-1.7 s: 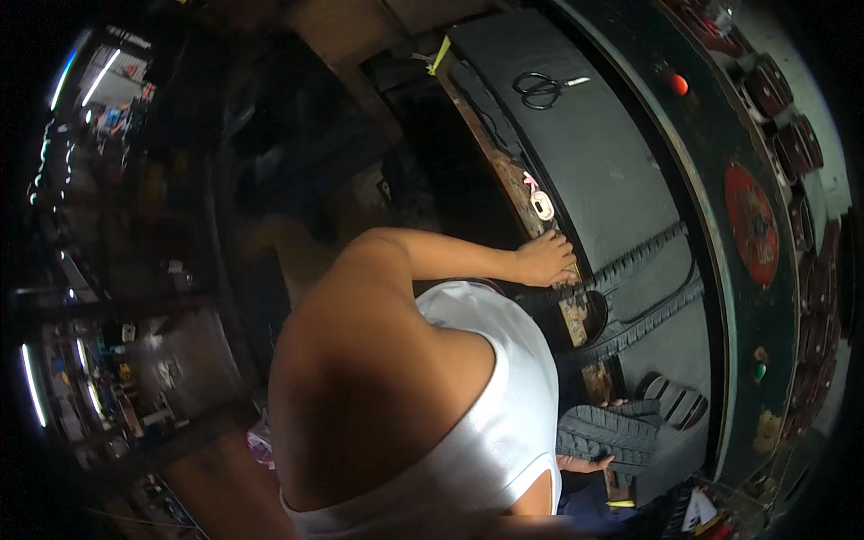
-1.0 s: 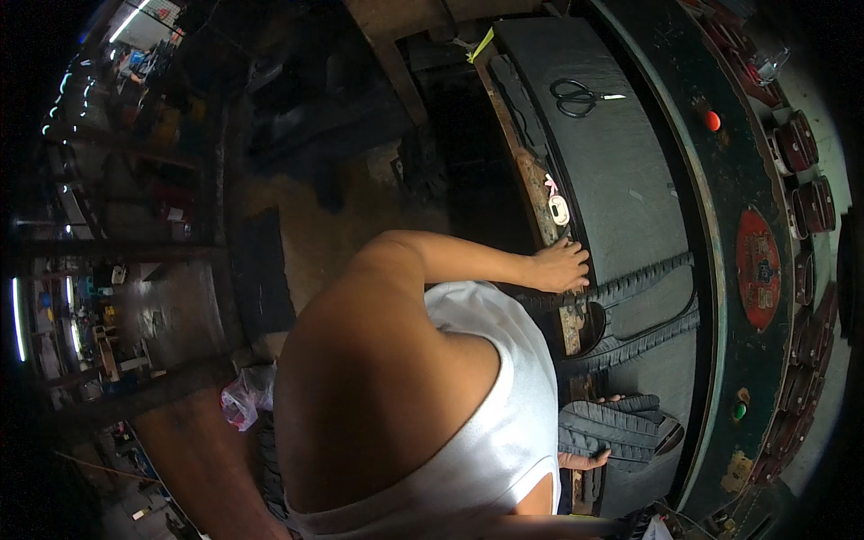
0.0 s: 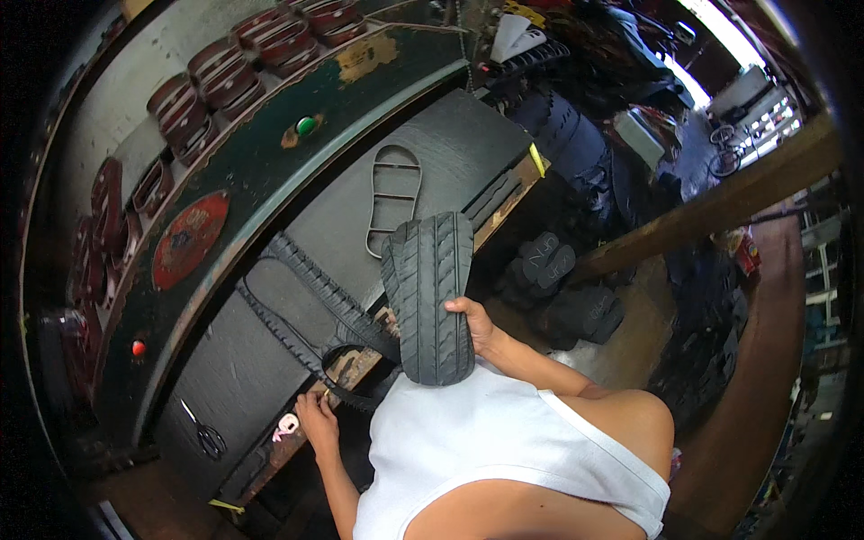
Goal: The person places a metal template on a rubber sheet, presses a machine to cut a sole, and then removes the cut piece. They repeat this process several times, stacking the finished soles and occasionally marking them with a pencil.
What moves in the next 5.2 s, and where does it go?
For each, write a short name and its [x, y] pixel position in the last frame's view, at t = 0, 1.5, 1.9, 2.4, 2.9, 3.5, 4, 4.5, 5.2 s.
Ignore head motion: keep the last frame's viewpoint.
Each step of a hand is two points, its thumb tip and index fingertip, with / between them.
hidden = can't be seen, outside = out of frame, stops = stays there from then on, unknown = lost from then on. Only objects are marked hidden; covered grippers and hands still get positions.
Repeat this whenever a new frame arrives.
black tire-tread sole: [436, 297] [395, 335] [395, 332] [393, 330] [383, 320] [244, 373] [246, 390] stops
black tire-tread sole: hidden hidden hidden hidden hidden [370, 322] [363, 348] stops
thin yellow pencil: [325, 396] [359, 411] [354, 417] [354, 410] [306, 397] [330, 406] [353, 414] [360, 409] [365, 407]
left hand: [322, 400]/[319, 398] [372, 383]/[358, 402] [370, 388]/[356, 407] [367, 384]/[356, 398] [317, 377]/[314, 365] [248, 425]/[246, 418] [364, 386]/[354, 400] [367, 383]/[360, 397] [372, 383]/[367, 397]
right hand: [448, 305]/[404, 302] [402, 331]/[376, 356] [402, 323]/[371, 343] [400, 319]/[368, 332] [383, 318]/[354, 322] [376, 298]/[344, 319] [369, 329]/[360, 354] [368, 328]/[360, 351] [373, 316]/[357, 342]

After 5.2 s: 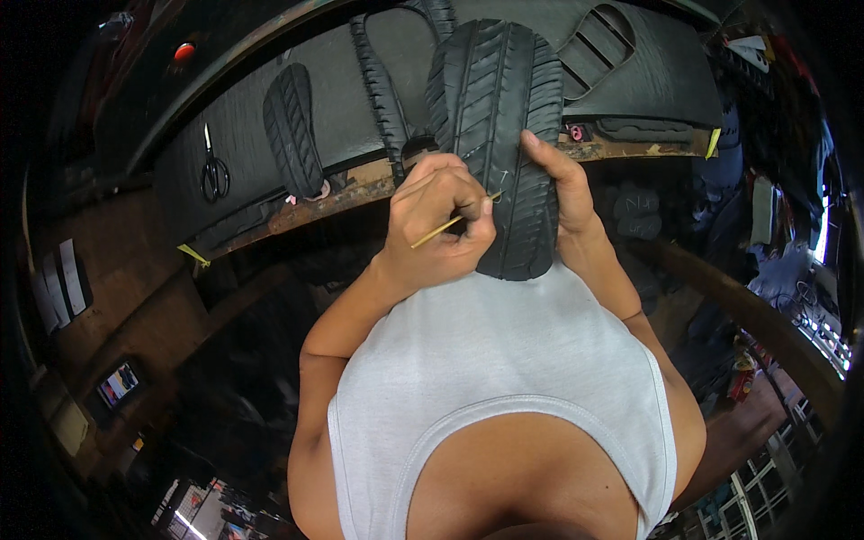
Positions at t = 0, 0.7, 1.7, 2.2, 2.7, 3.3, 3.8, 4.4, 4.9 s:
black tire-tread sole: [502, 148] [379, 99] [293, 134] [293, 134] [293, 134] [293, 134] hidden hidden hidden
black tire-tread sole: hidden [502, 124] [525, 155] [528, 152] [522, 145] [489, 130] [286, 140] stops
black tire-tread sole: hidden hidden hidden hidden hidden hidden [539, 114] [484, 149] [491, 143]
thin yellow pencil: [454, 221] [312, 189] [463, 212] [454, 215] [456, 206] [403, 184] [419, 202] [442, 229] [456, 215]
left hand: [480, 199]/[469, 211] [329, 156]/[336, 141] [491, 188]/[476, 201] [492, 196]/[477, 207] [495, 190]/[482, 199] [429, 156]/[431, 144] [254, 177]/[253, 169] [465, 204]/[452, 216] [473, 194]/[464, 202]
right hand: [531, 129]/[487, 143] [581, 111]/[492, 105] [588, 124]/[508, 115] [593, 118]/[493, 103] [587, 110]/[487, 99] [539, 126]/[488, 119] [606, 105]/[506, 84] [535, 114]/[446, 117] [541, 109]/[456, 109]

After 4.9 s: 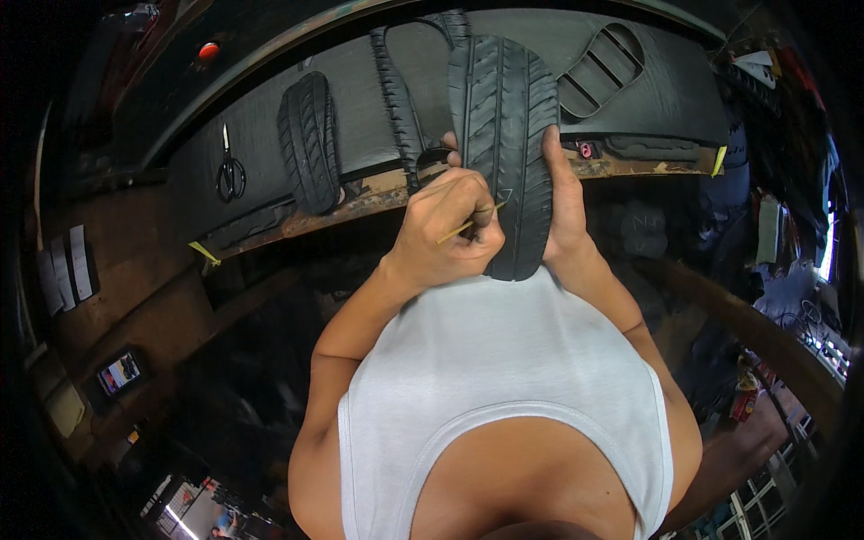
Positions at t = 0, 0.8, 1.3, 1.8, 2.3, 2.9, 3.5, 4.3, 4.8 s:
black tire-tread sole: [311, 142] [311, 142] hidden hidden hidden [365, 98] hidden hidden hidden
black tire-tread sole: [505, 157] [500, 144] [311, 130] [320, 140] [313, 137] [343, 110] outside hidden hidden
thin yellow pencil: [470, 224] [384, 208] [261, 246] [294, 210] hidden hidden hidden hidden hidden
sole-shaped metal die with three crossbars: [599, 72] [599, 72] [599, 72] [599, 72] [599, 72] [599, 72] [599, 72] [583, 63] hidden
left hand: [486, 204]/[477, 211] [416, 179]/[401, 185] [258, 234]/[254, 228] [308, 196]/[316, 196] [322, 176]/[316, 173] [388, 219]/[341, 177] [288, 101]/[247, 65] [249, 54]/[238, 48] [359, 179]/[356, 167]
right hand: [553, 125]/[472, 123] [543, 105]/[465, 107] [331, 107]/[331, 113] [339, 152]/[349, 133] [338, 145]/[354, 134] [368, 129]/[345, 96] [474, 98]/[451, 35] [564, 121]/[587, 72] outside

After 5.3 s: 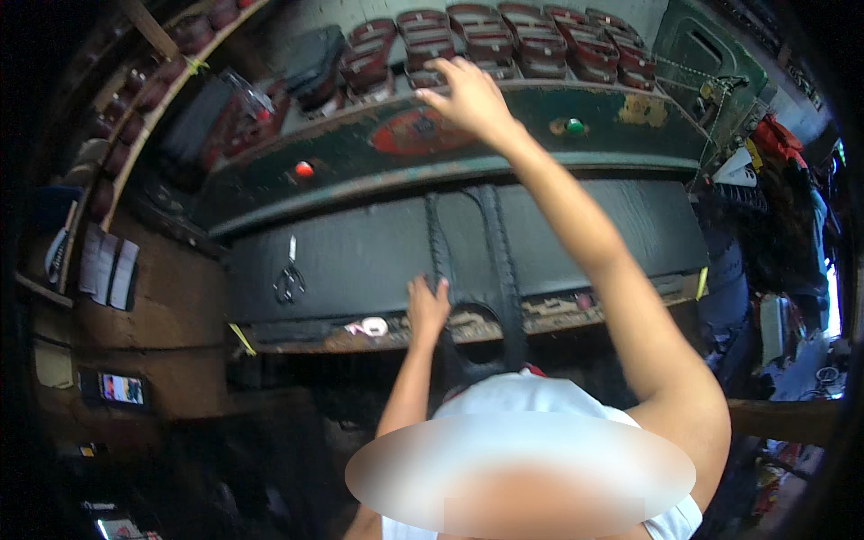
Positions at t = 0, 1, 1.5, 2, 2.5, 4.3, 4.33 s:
sole-shaped metal die with three crossbars: [427, 46] hidden hidden hidden hidden [427, 26] [427, 26]
long tire-tread rubber strip: [475, 277] [461, 282] [463, 282] [461, 273] [460, 267] [462, 259] [463, 259]
left hand: [443, 284]/[421, 276] [443, 362]/[430, 362] [447, 386]/[436, 378] [444, 304]/[423, 282] [443, 301]/[425, 284] [490, 39]/[468, 23] [498, 19]/[473, 6]
right hand: [428, 106]/[437, 75] [481, 307]/[506, 294] [482, 327]/[516, 297] [473, 313]/[509, 276] [471, 310]/[511, 277] [478, 332]/[506, 311] [479, 331]/[507, 311]

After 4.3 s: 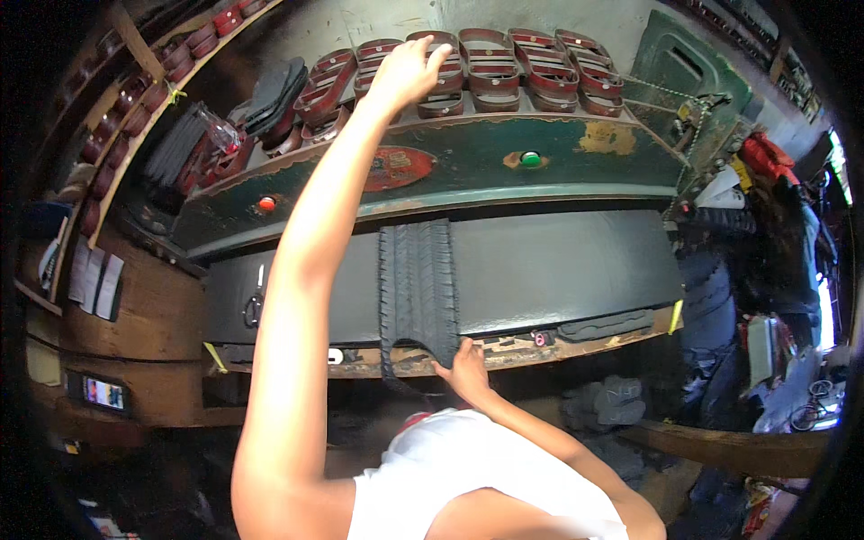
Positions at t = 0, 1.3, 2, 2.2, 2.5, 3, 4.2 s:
sole-shaped metal die with two crossbars: [439, 59] [414, 261] [420, 271] stops
left hand: [448, 50]/[428, 36] [441, 316]/[423, 297] [411, 267]/[390, 253] [409, 267]/[392, 255] stops
right hand: [434, 364]/[463, 345] [439, 374]/[474, 350] [444, 335]/[446, 267] stops

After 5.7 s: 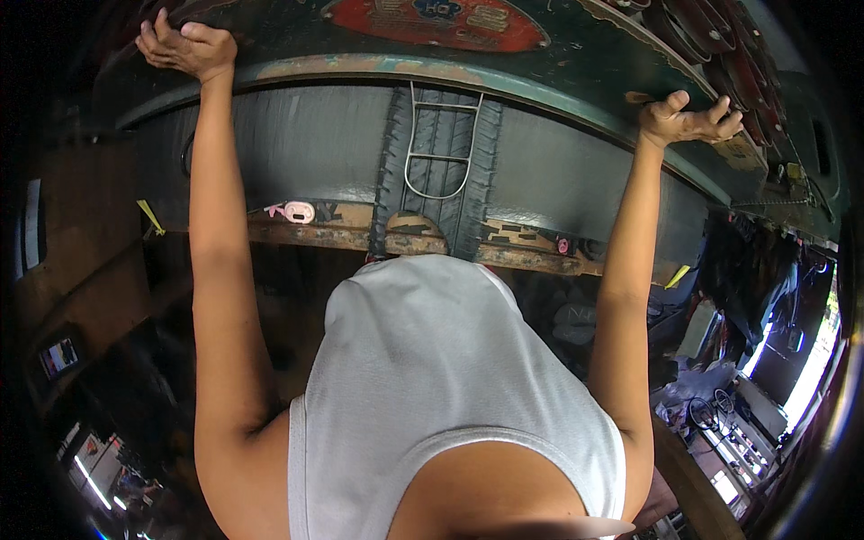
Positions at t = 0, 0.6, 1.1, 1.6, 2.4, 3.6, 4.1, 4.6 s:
left hand: [194, 17]/[171, 7] [205, 17]/[180, 5] [219, 17]/[190, 6] [227, 14]/[204, 4] [225, 21]/[203, 10] [207, 27]/[193, 18] [197, 32]/[181, 24] [204, 31]/[187, 22]
right hand: [681, 91]/[725, 93] [676, 89]/[721, 94] [681, 102]/[716, 105] [689, 118]/[715, 108] [686, 129]/[718, 116] [699, 141]/[730, 134] stops

